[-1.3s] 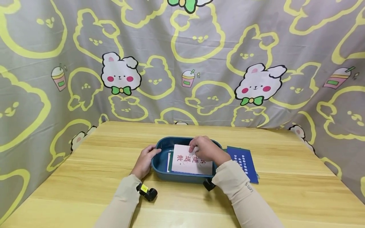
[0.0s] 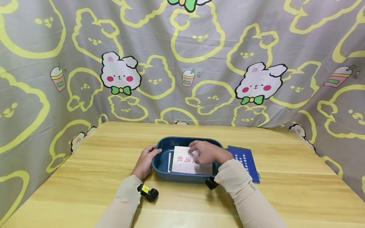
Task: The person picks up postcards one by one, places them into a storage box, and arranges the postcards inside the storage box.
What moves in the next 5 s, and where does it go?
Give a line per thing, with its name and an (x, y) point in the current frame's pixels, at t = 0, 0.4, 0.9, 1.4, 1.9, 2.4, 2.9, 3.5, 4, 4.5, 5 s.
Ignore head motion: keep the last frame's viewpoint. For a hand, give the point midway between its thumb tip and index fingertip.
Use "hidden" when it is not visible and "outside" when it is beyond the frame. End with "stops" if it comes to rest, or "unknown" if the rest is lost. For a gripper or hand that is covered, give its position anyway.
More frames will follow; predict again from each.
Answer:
blue postcard with white text: (243, 164) (243, 164) (243, 164) (243, 164) (243, 164) (245, 164) (243, 165) (252, 156) (253, 151) (252, 147) (251, 144)
right hand: (192, 158) (193, 157) (196, 147) (219, 134) (235, 142) (248, 161) (251, 164) (257, 153) (257, 143) (255, 138) (252, 133)

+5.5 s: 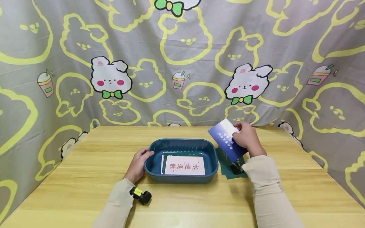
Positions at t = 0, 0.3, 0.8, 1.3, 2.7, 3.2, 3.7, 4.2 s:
blue postcard with white text: (229, 140) (226, 139) (219, 138) (214, 138) (200, 144) (195, 147) (192, 150) (189, 154)
right hand: (237, 130) (235, 129) (227, 126) (221, 127) (204, 132) (199, 136) (196, 140) (193, 143)

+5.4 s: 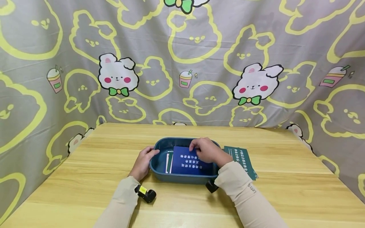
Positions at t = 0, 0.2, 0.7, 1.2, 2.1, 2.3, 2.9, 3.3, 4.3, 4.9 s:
green postcard with two lines of text: (240, 161) (240, 161) (240, 161) (240, 161) (240, 161) (240, 161) (240, 161) (242, 162) (249, 154) (246, 148)
right hand: (194, 152) (194, 153) (192, 161) (194, 162) (193, 164) (193, 163) (211, 141) (240, 150) (253, 155) (254, 141)

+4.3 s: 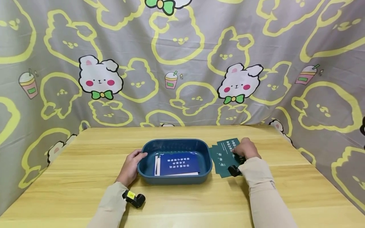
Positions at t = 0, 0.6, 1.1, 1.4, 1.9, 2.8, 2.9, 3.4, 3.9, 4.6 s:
green postcard with two lines of text: (232, 152) (229, 146) (227, 142) (223, 139) (220, 137) (215, 137) (214, 137) (207, 138) (197, 142) (188, 146)
right hand: (239, 152) (239, 138) (237, 133) (233, 130) (229, 127) (222, 126) (220, 125) (212, 126) (202, 129) (196, 135)

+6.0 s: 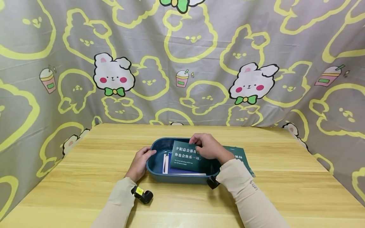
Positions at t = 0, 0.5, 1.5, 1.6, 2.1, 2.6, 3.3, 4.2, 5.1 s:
right hand: (193, 147) (191, 149) (191, 155) (192, 156) (192, 156) (194, 157) (199, 149) (237, 155) (243, 156)

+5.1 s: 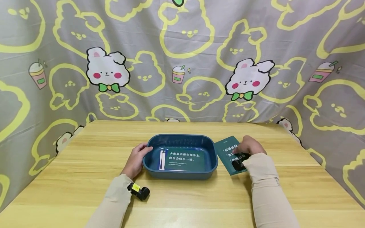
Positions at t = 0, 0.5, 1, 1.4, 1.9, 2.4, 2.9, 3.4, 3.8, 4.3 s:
green postcard with three lines of text: (231, 153) (234, 149) (232, 144) (230, 139) (222, 136) (212, 135) (198, 138) (194, 146) (190, 151) (189, 157)

